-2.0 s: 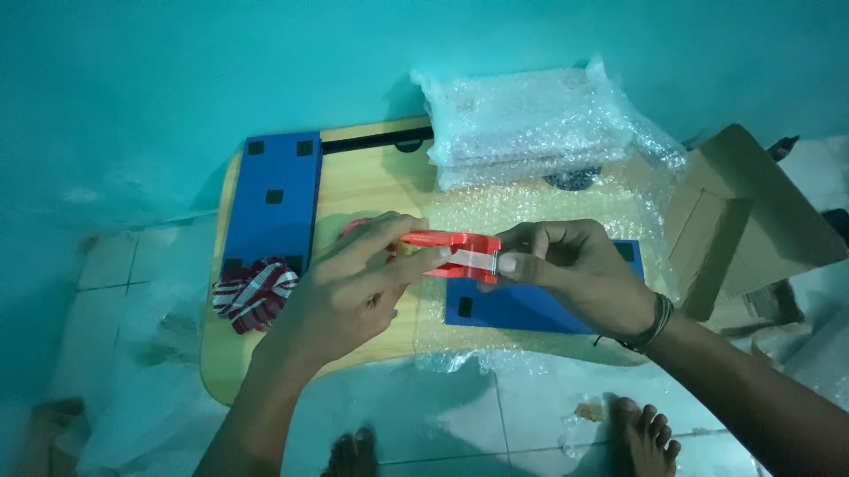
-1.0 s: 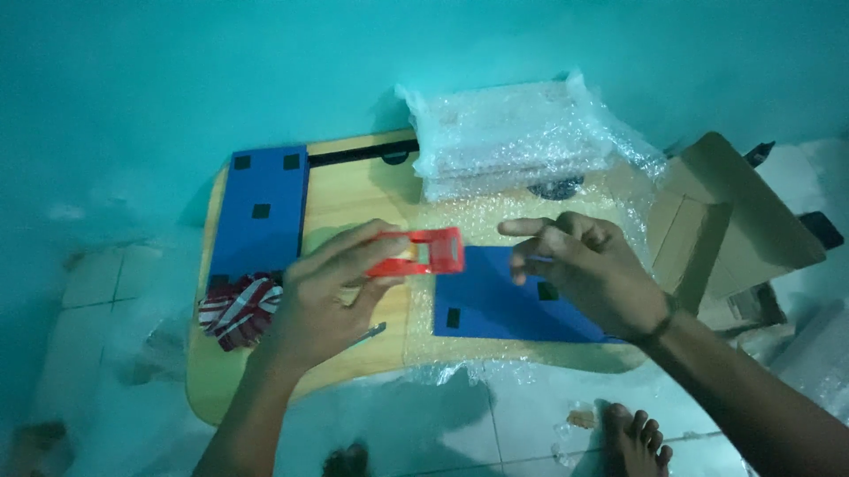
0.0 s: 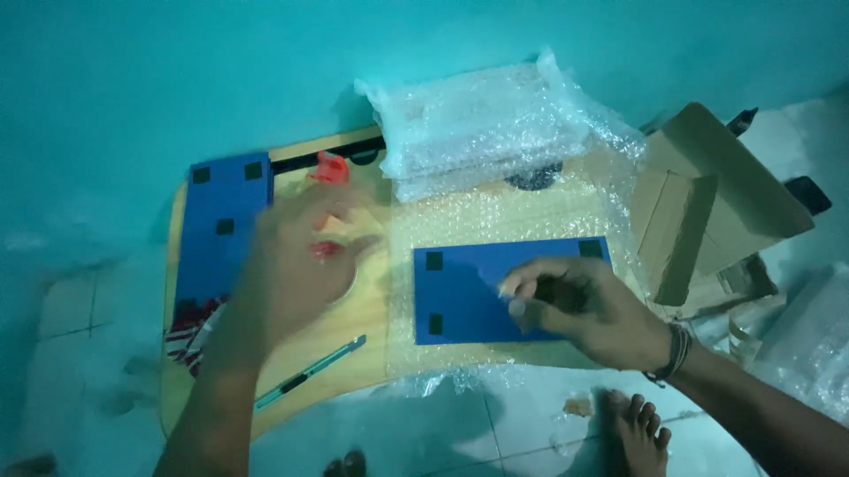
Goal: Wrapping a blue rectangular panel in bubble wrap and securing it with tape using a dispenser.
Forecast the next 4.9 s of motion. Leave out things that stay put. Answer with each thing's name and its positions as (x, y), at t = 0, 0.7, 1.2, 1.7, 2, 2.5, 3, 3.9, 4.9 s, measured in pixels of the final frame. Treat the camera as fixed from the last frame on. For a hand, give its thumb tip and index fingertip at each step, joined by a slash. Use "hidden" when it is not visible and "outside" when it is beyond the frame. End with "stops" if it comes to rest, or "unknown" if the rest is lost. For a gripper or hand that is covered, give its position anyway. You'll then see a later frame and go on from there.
bubble wrap sheet: (511, 227) (511, 227) (516, 233) (518, 229) (515, 229) (527, 229) (530, 225) (532, 224) (538, 224)
left hand: (374, 232)/(364, 195) (463, 327)/(461, 322) (430, 406)/(406, 351) (428, 329)/(416, 308) (422, 311)/(418, 266) (432, 304)/(426, 296) (435, 299)/(423, 306) (447, 307)/(432, 304) (437, 283)/(437, 273)
right hand: (527, 311)/(507, 300) (511, 356)/(484, 330) (497, 388)/(470, 339) (484, 331)/(482, 308) (502, 337)/(497, 313) (462, 360)/(461, 330) (462, 358)/(461, 319) (460, 363)/(460, 316) (465, 358)/(458, 329)

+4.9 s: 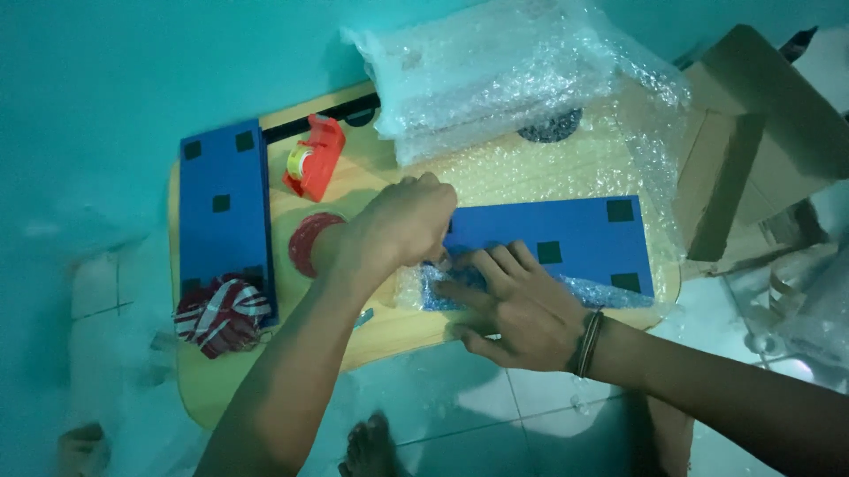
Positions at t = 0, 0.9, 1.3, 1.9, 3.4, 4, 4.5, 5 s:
red tape dispenser: (314, 158) (314, 158) (314, 158) (313, 158) (456, 252) (452, 273) (442, 298) (418, 307)
bubble wrap sheet: (537, 180) (526, 185) (520, 182) (505, 188) (475, 204) stops
left hand: (431, 250)/(430, 240) (340, 229)/(333, 194) (300, 267)/(271, 228) (323, 187)/(267, 157) (416, 280)/(440, 218) (414, 304)/(428, 239) (420, 330)/(418, 271) (401, 333)/(398, 283)
right hand: (461, 327)/(454, 297) (529, 277)/(523, 254) (544, 257)/(543, 234) (543, 253)/(541, 240) (530, 273)/(557, 279) (530, 282)/(540, 284) (505, 306)/(508, 303) (508, 276)/(503, 290)

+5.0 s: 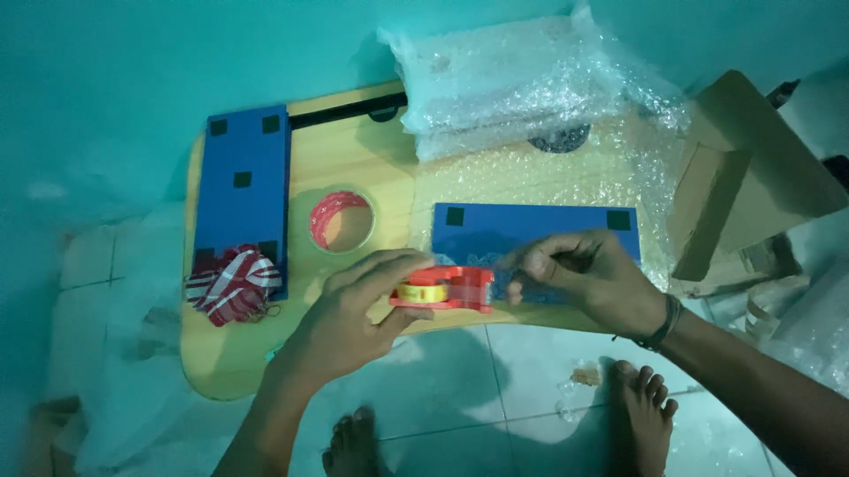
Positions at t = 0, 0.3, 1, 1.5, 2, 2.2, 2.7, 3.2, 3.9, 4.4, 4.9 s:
red tape dispenser: (443, 289) (381, 280) (316, 287) (318, 289) (318, 289) (315, 288) (317, 292) (391, 311) (399, 300) (408, 302) (418, 304)
left hand: (424, 312)/(428, 264) (370, 317)/(364, 259) (307, 320)/(304, 272) (302, 321)/(300, 273) (309, 320)/(311, 271) (306, 322)/(305, 273) (309, 323)/(307, 275) (371, 342)/(374, 282) (379, 327)/(380, 275) (394, 334)/(387, 274) (405, 335)/(393, 278)
right hand: (530, 268)/(523, 282) (558, 266)/(545, 247) (566, 296)/(515, 203) (525, 276)/(460, 214) (533, 262)/(468, 193) (531, 257)/(470, 185) (521, 272)/(475, 178) (454, 294)/(434, 260) (460, 308)/(480, 318) (470, 305)/(488, 313) (474, 308)/(488, 311)

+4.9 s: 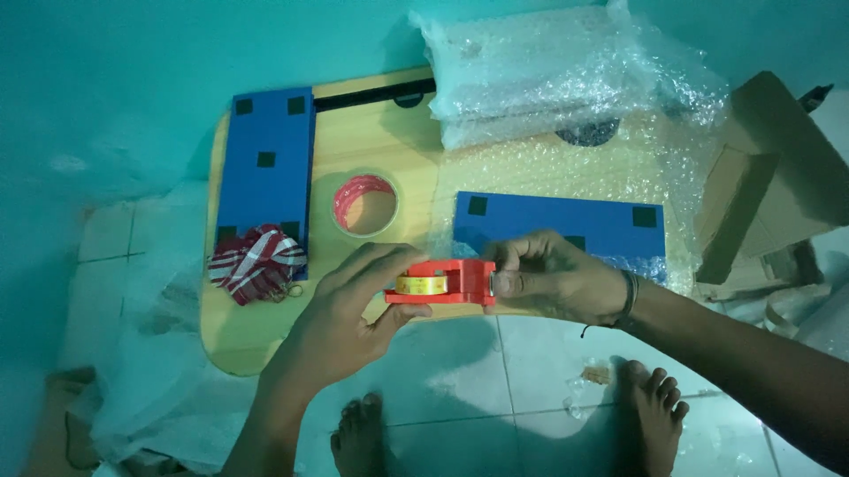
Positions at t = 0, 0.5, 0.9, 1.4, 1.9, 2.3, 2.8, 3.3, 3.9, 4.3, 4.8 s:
red tape dispenser: (440, 284) (443, 287) (447, 288) (415, 289) (368, 267) (356, 263) stops
left hand: (429, 313)/(421, 255) (429, 317)/(428, 258) (436, 320)/(432, 260) (399, 318)/(398, 262) (360, 300)/(347, 241) (344, 294)/(342, 241) (513, 354)/(549, 320) (593, 356)/(605, 343) (618, 342)/(634, 341) (677, 275)/(695, 293) (709, 259)/(739, 273)
right hand: (498, 290)/(512, 294) (500, 292)/(516, 293) (502, 293)/(515, 293) (539, 293)/(547, 282) (602, 361)/(588, 318) (605, 352)/(582, 312) (578, 349)/(563, 325) (609, 382)/(591, 361) (674, 322)/(600, 344) (691, 275)/(674, 322) (768, 266)/(709, 272)

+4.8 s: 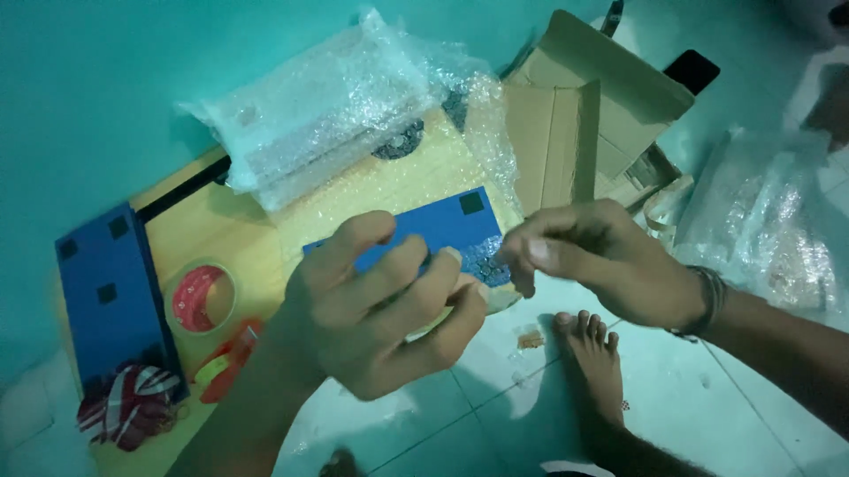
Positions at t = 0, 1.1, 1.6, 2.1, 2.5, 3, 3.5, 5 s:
blue rectangular panel: (418, 238) (418, 238) (418, 238) (418, 238) (418, 238) (418, 238) (418, 238) (423, 288)
bubble wrap sheet: (391, 188) (391, 188) (391, 188) (391, 188) (391, 188) (391, 188) (391, 188) (388, 215)
left hand: (460, 278)/(474, 291) (431, 264)/(426, 238) (453, 277)/(448, 259) (481, 296)/(470, 269) (478, 298)/(470, 262) (402, 315)/(400, 306) (312, 369)/(313, 354) (343, 404)/(348, 373)
right hand: (536, 251)/(505, 266) (473, 265)/(494, 243) (482, 239)/(491, 226) (474, 232)/(480, 216) (466, 236)/(465, 209) (468, 244)/(456, 208) (463, 209)/(454, 196) (545, 316)/(518, 298)

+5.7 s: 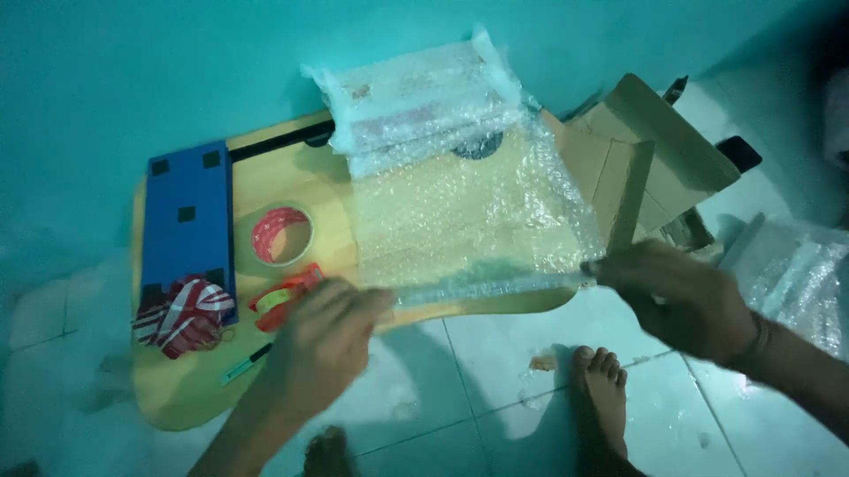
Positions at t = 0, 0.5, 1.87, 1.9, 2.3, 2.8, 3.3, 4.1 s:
blue rectangular panel: (486, 288) (467, 238) (486, 245) (486, 245) (480, 250) stops
bubble wrap sheet: (471, 219) (468, 191) (481, 192) (481, 192) (476, 196) stops
left hand: (372, 318)/(388, 297) (381, 209)/(366, 193) (452, 240)/(462, 229) (458, 244)/(467, 231) (461, 243)/(464, 238) (463, 236)/(463, 239) (456, 233)/(461, 233) (434, 406)/(434, 411)
right hand: (616, 289)/(599, 274) (579, 193)/(567, 187) (566, 207)/(574, 172) (557, 217)/(562, 184) (501, 263)/(495, 229) (503, 263)/(488, 227) stops

